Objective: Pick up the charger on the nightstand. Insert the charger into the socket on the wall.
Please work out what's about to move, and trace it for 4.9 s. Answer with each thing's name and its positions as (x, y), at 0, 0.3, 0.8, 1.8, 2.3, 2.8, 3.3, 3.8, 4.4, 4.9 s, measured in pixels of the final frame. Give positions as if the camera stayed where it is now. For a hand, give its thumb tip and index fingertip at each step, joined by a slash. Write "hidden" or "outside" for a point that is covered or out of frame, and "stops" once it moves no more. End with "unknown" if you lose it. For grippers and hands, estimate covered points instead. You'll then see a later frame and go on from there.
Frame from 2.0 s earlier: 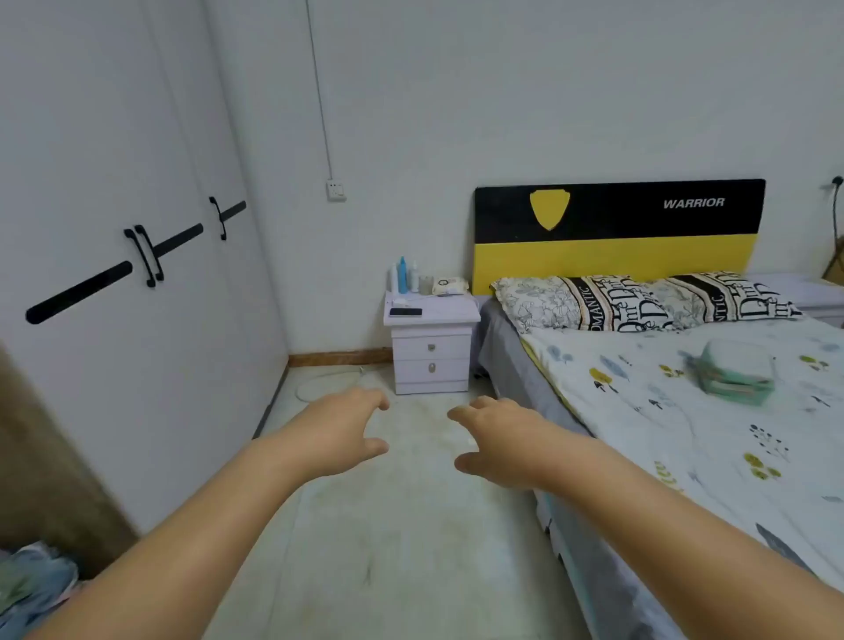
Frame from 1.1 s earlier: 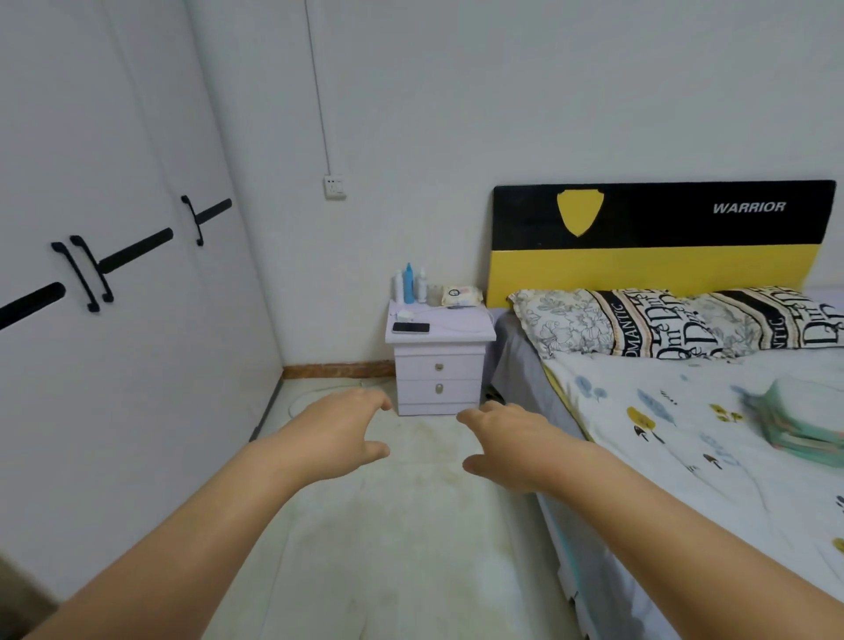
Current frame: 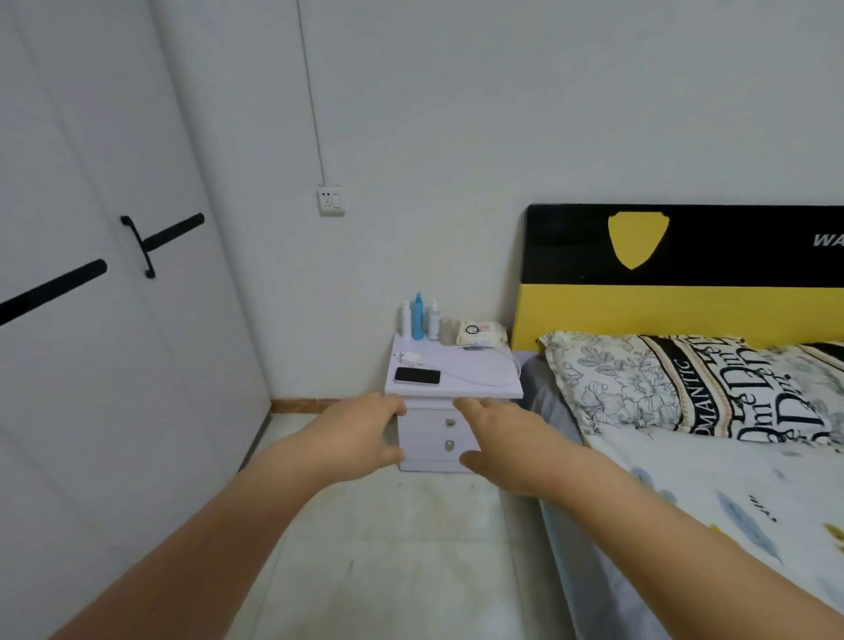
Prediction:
white charger plug: (410, 359) (410, 359) (410, 359) (410, 359) (410, 359) (410, 359) (410, 359) (407, 344) (396, 264) (369, 224)
white charging cable: (508, 363) (508, 363) (508, 363) (508, 363) (508, 363) (508, 363) (508, 363) (498, 348) (417, 309) (382, 261)
left hand: (407, 446)/(407, 403) (385, 389)/(389, 363) (370, 332)/(375, 315) (384, 285)/(386, 279) (377, 298)/(380, 297) (391, 333)/(393, 332) (401, 356)/(403, 350) (401, 344)/(400, 342) (395, 272)/(393, 266) (373, 229)/(367, 225)
right hand: (460, 449)/(456, 403) (435, 399)/(435, 375) (405, 344)/(409, 330) (404, 288)/(406, 286) (400, 308)/(402, 308) (415, 338)/(416, 339) (405, 356)/(411, 347) (403, 347)/(409, 338) (391, 263)/(398, 264) (365, 223)/(371, 231)

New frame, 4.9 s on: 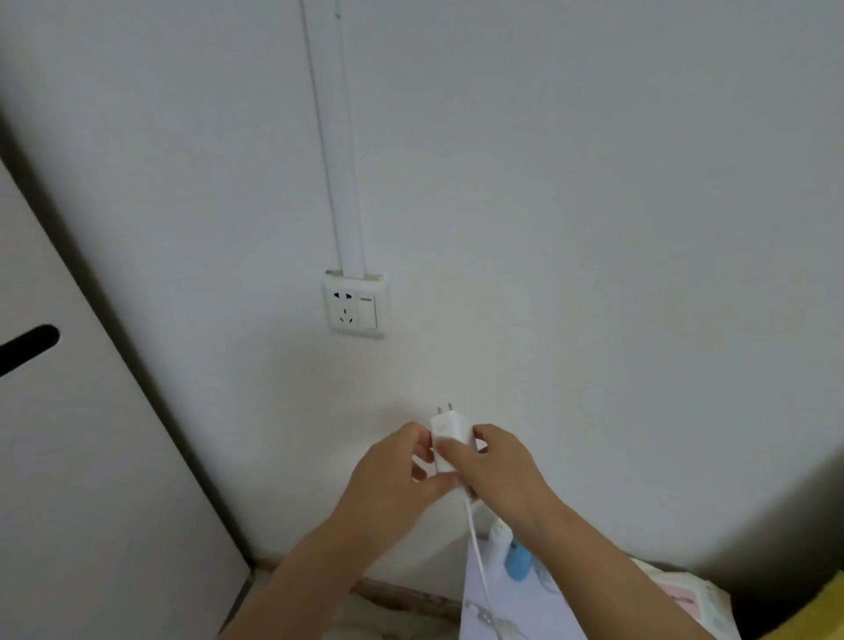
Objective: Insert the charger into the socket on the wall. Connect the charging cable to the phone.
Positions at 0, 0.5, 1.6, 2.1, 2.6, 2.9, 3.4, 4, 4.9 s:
white charger plug: (451, 437) (338, 342) (332, 306) (337, 307) (335, 304) (332, 311) (332, 311) (332, 311) hidden
white charging cable: (477, 554) (343, 457) (313, 420) (315, 415) (306, 425) (302, 451) (302, 451) (302, 451) outside
left hand: (465, 469)/(443, 451) (342, 363)/(327, 356) (329, 315)/(327, 310) (328, 314)/(328, 313) (324, 304)/(324, 305) (302, 326)/(307, 333) (361, 421)/(367, 431) (496, 588)/(489, 600) (494, 612)/(492, 609)
right hand: (438, 432)/(451, 434) (327, 349)/(331, 366) (325, 304)/(310, 321) (326, 305)/(318, 322) (326, 294)/(322, 320) (350, 360)/(351, 377) (395, 479)/(398, 477) (537, 609)/(536, 613) outside

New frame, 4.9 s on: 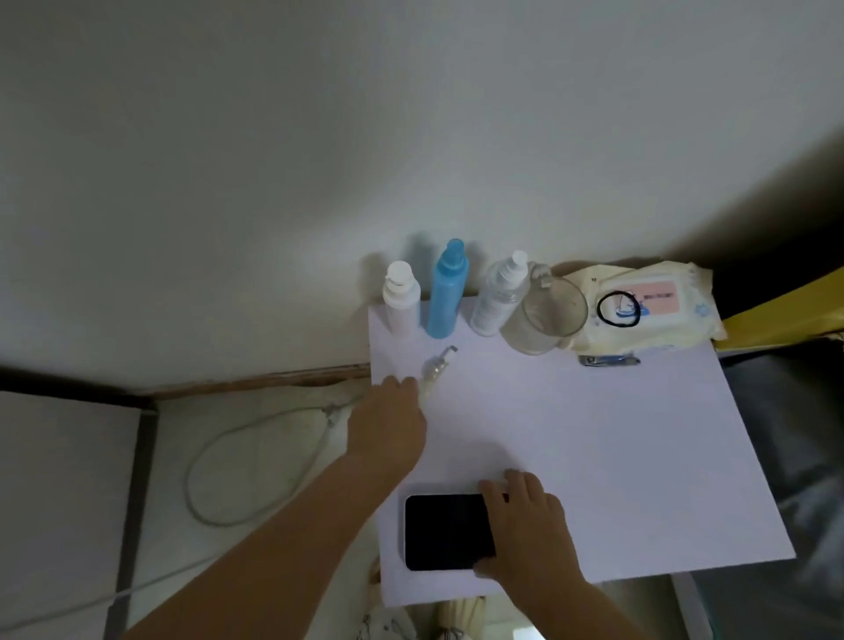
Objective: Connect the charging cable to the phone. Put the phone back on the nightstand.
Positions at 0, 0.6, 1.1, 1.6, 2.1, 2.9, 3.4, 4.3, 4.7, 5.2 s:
white charging cable: (165, 577) (196, 542) (452, 431) (648, 593) outside hidden hidden outside outside outside
black smartphone: (468, 532) (479, 539) (519, 462) (691, 385) outside outside (778, 351) (654, 413) (607, 444) (559, 449)
left hand: (413, 397)/(411, 390) (433, 379)/(429, 367) (446, 426)/(438, 459) (570, 514)/(578, 597) (582, 495)/(641, 626) (579, 384)/(624, 434) (552, 280)/(711, 274) (485, 336)/(607, 326) (472, 364)/(599, 367) (462, 390)/(493, 383)
right hand: (472, 552)/(478, 479) (491, 539)/(498, 514) (520, 462)/(516, 457) (659, 375)/(649, 343) (729, 339)/(756, 272) (748, 293)/(755, 216) (675, 362)/(648, 278) (696, 359)/(590, 371) (654, 409)/(576, 419) (608, 442)/(544, 443)

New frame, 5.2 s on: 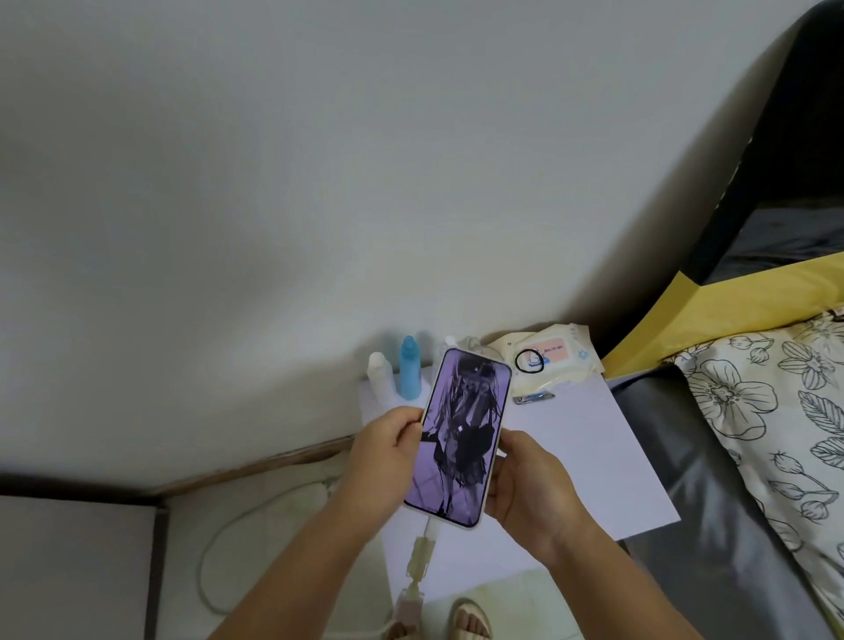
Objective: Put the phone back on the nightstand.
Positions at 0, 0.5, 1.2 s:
white charging cable: (418, 565) (343, 563) (273, 561)
black smartphone: (458, 437) (448, 501) (450, 490)
left hand: (414, 420)/(431, 415) (416, 473)/(429, 480) (420, 464)/(424, 473)
right hand: (489, 435)/(455, 438) (498, 514)/(483, 526) (482, 504)/(469, 506)

